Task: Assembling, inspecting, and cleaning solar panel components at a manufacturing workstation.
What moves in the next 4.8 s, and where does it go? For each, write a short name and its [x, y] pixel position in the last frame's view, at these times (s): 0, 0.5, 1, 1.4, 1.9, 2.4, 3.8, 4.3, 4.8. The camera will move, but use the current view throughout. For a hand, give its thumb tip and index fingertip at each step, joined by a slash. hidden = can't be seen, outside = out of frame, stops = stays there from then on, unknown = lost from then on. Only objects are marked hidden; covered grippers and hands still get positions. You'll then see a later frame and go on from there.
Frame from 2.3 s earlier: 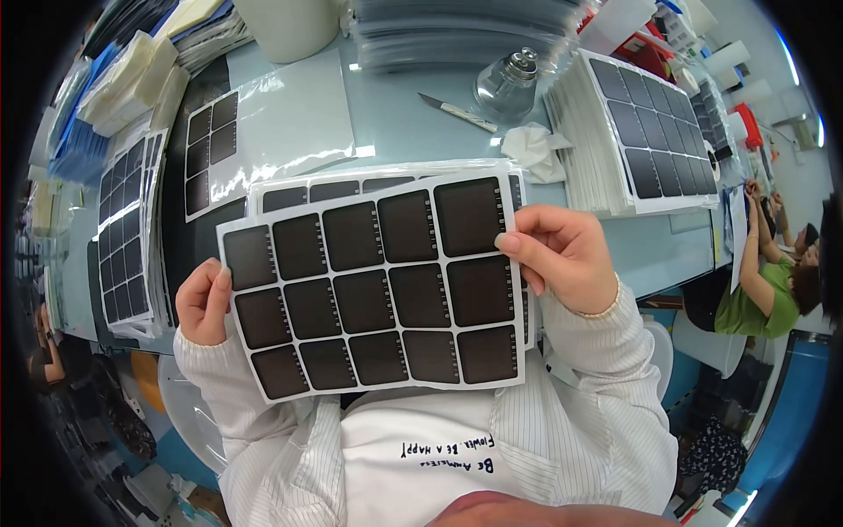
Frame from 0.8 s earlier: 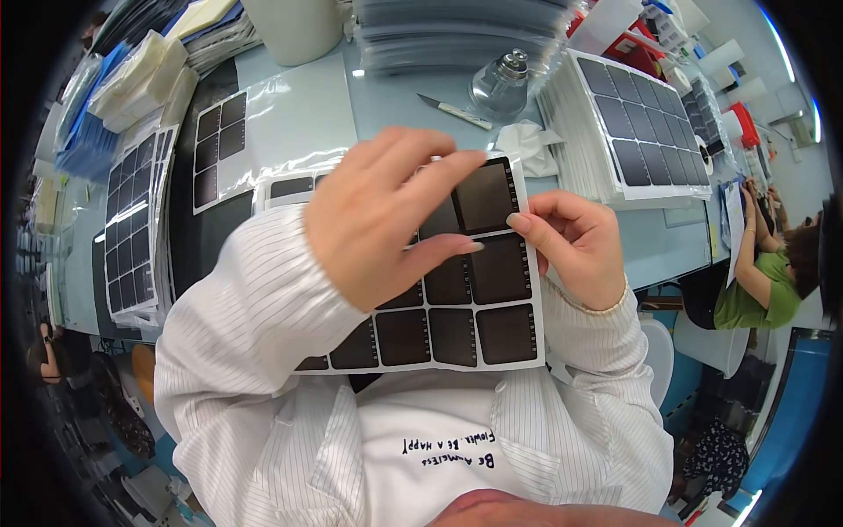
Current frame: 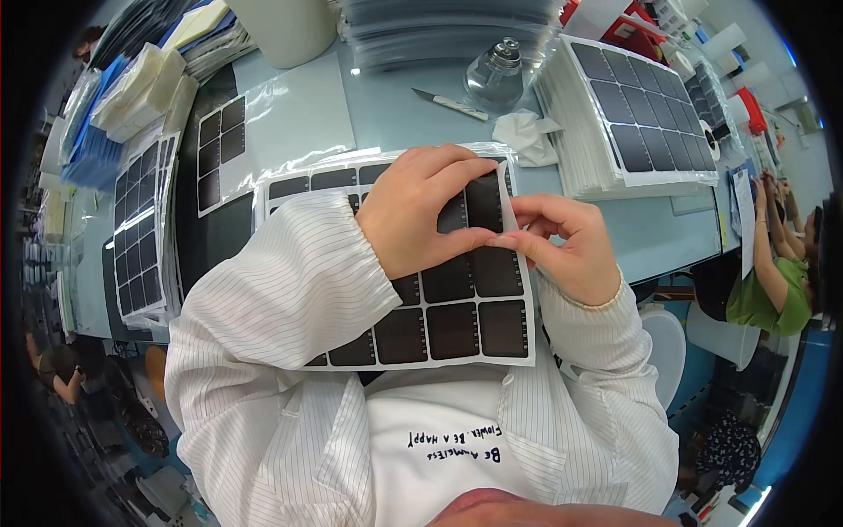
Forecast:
white sheet of dark square panels: [399, 279] [394, 272] [391, 267] [411, 257] [397, 270] [373, 277] [351, 238] [395, 244] [389, 249]
left hand: [482, 240]/[490, 166] [334, 206]/[283, 110] [160, 396]/[156, 407] [204, 327]/[191, 338] [145, 378]/[150, 372] [250, 288]/[252, 304] [193, 290]/[195, 299] [229, 248]/[230, 273] [242, 255]/[246, 280]
right hand: [510, 241]/[505, 212] [522, 245]/[521, 202] [507, 232]/[509, 172] [515, 228]/[518, 168] [514, 236]/[516, 177] [523, 265]/[517, 225] [571, 240]/[573, 248] [599, 228]/[598, 240] [578, 219]/[578, 233]

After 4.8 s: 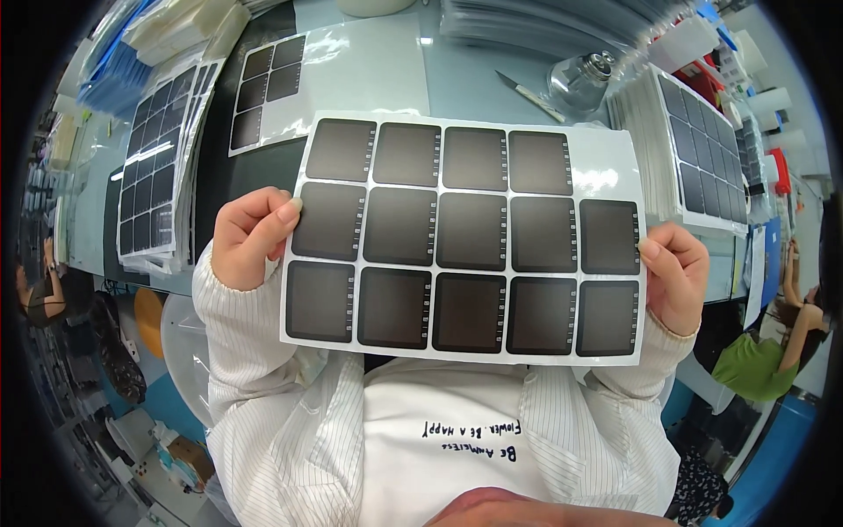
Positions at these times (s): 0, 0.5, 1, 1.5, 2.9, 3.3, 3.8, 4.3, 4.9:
white sheet of dark square panels: [472, 232] [451, 243] [445, 238] stops
dark square panel: [283, 83] [283, 83] [283, 83] [283, 83] [279, 80] [284, 80] [282, 80] [278, 60] [577, 128]
left hand: [287, 205]/[285, 235] [310, 240]/[299, 257] [294, 197]/[285, 213] [311, 131]/[323, 104] [319, 145]/[322, 109] [317, 146]/[324, 110] [316, 147]/[319, 110] [316, 146]/[320, 110] [287, 137]/[290, 122]
right hand: [647, 243]/[643, 256] [596, 257]/[602, 266] [604, 226]/[610, 213] [372, 75]/[368, 47] [296, 69]/[296, 63] [300, 85]/[297, 65] [302, 88]/[310, 81] [291, 40]/[299, 43] [629, 150]/[618, 138]

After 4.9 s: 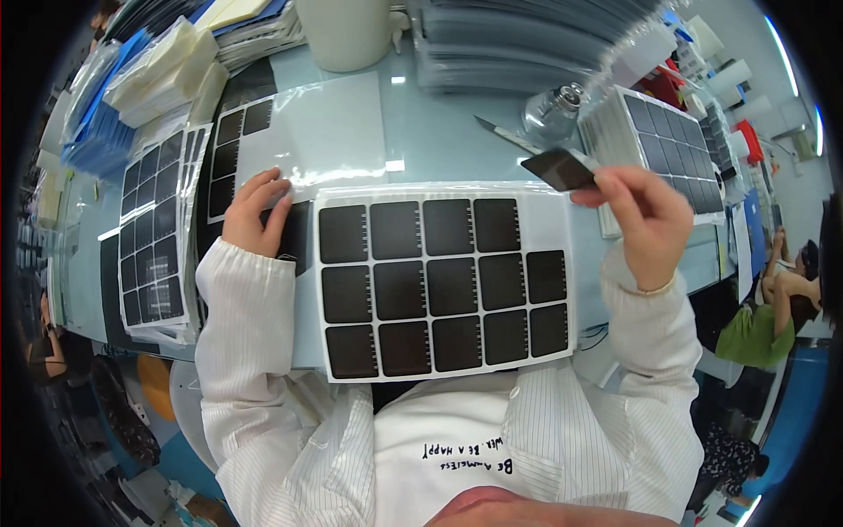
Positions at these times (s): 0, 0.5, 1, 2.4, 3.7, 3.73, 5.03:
dark square panel: [558, 170] [556, 214] [539, 221] stops
white cleaning cloth: [578, 170] [578, 170] [578, 170] [563, 168] [567, 208] [568, 207] [579, 168]
left hand: [283, 200]/[283, 184] [296, 271]/[289, 274] [311, 298]/[299, 258] [311, 298]/[298, 256] [310, 299]/[297, 256] [310, 299]/[297, 256] [299, 299]/[301, 269]
right hand: [606, 183]/[596, 173] [576, 239]/[585, 228] [561, 246]/[570, 236] [584, 197]/[576, 168] [583, 251]/[559, 220] [585, 251]/[562, 220] [598, 228]/[595, 202]

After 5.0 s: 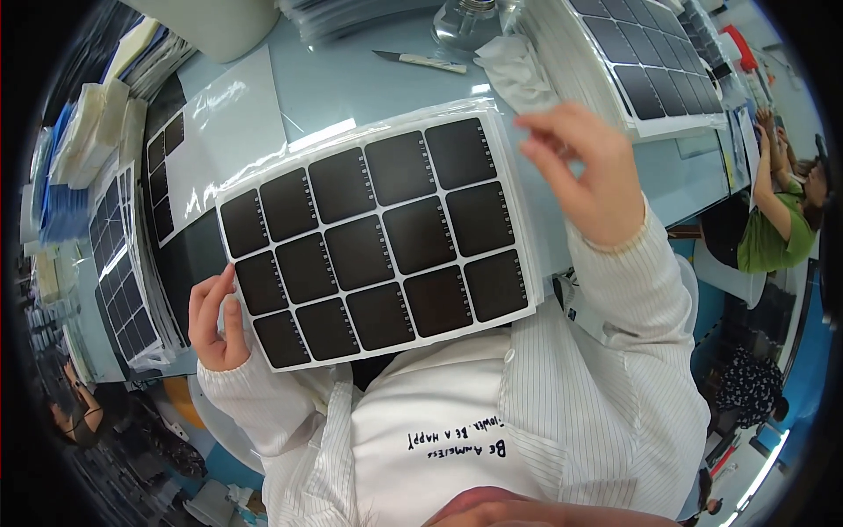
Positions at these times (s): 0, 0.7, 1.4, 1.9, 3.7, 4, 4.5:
white sheet of dark square panels: [358, 253] [372, 252] [381, 251] [387, 249] [391, 253] [384, 249] [360, 207]
dark square panel: [460, 153] [460, 153] [460, 153] [460, 153] [475, 152] [478, 148] [580, 61]
white cleaning cloth: [515, 72] [515, 72] [515, 72] [508, 69] [519, 90] stops
left hand: [230, 300]/[228, 270] [240, 295]/[233, 266] [242, 293]/[231, 267] [244, 293]/[230, 265] [257, 305]/[250, 316] [247, 302]/[243, 314] [197, 314]/[197, 328]
right hand: [545, 146]/[532, 113] [526, 217]/[515, 166] [540, 170]/[530, 122] [528, 90]/[512, 76] [541, 195]/[536, 192] [548, 192]/[553, 206] [612, 154]/[616, 168]

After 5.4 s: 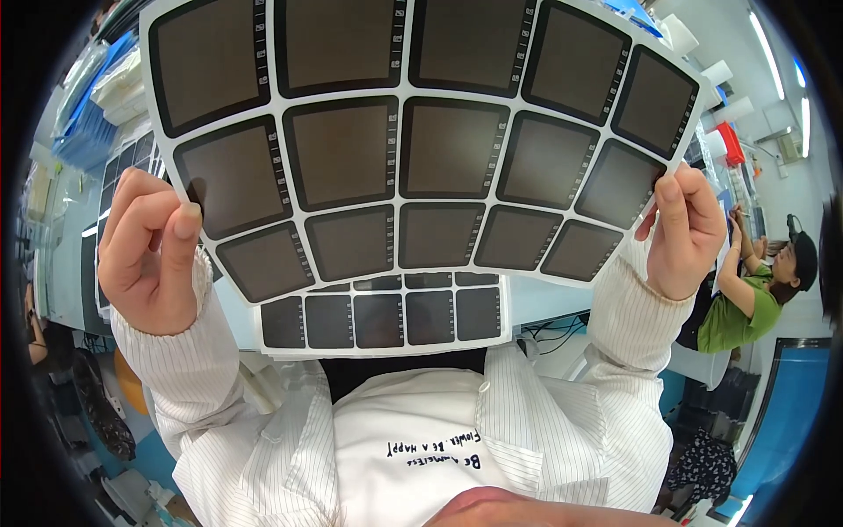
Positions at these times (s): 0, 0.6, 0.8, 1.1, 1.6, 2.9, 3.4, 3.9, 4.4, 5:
white sheet of dark square panels: [450, 149] [633, 122] [641, 135] [640, 153] [628, 147] stops
dark square panel: [655, 101] [704, 102] [693, 108] [675, 121] [663, 116] [661, 131] stops
left hand: [199, 203]/[187, 218] [552, 103]/[530, 108] [585, 113]/[564, 120] [598, 135]/[581, 142] [601, 205]/[572, 193] [594, 211]/[605, 211] [583, 209]/[595, 210] [576, 205]/[593, 210] [496, 188]/[506, 189] [556, 221]/[558, 218]
right hand: [667, 181]/[656, 184] [713, 137]/[705, 134] [711, 134]/[705, 133] [693, 138]/[690, 140] [684, 133]/[682, 135] [683, 178]/[687, 170] [624, 211]/[641, 187] [624, 207]/[638, 182] [632, 210]/[643, 191] [616, 210]/[622, 200]

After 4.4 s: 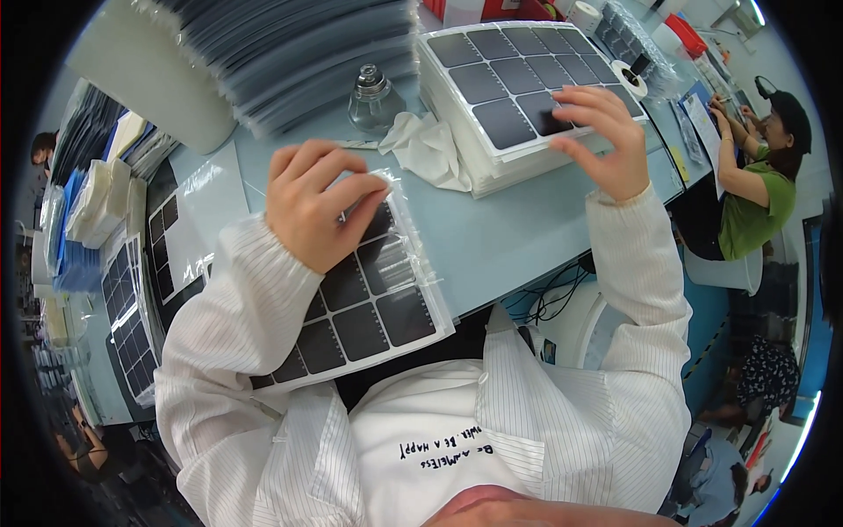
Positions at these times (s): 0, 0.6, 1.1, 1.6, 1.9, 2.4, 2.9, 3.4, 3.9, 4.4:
clear plastic film: [314, 303] [314, 303] [314, 303] [314, 303] [314, 303] [314, 303] [314, 303] [304, 309] [301, 311] [258, 403]
left hand: [372, 191]/[375, 190] [451, 195]/[448, 193] [484, 174]/[492, 164] [485, 166]/[484, 161] [484, 170]/[483, 167] [371, 202]/[369, 184] [373, 206]/[368, 182] [369, 203]/[366, 183] [346, 239]/[348, 227] [201, 436]/[212, 438]
right hand: [556, 143]/[560, 116] [533, 151]/[530, 137] [548, 155]/[539, 135] [537, 162]/[527, 143] [535, 160]/[524, 145] [456, 211]/[434, 193] [404, 184]/[390, 169] [378, 185]/[368, 163] [377, 163]/[379, 168] [393, 151]/[393, 156]

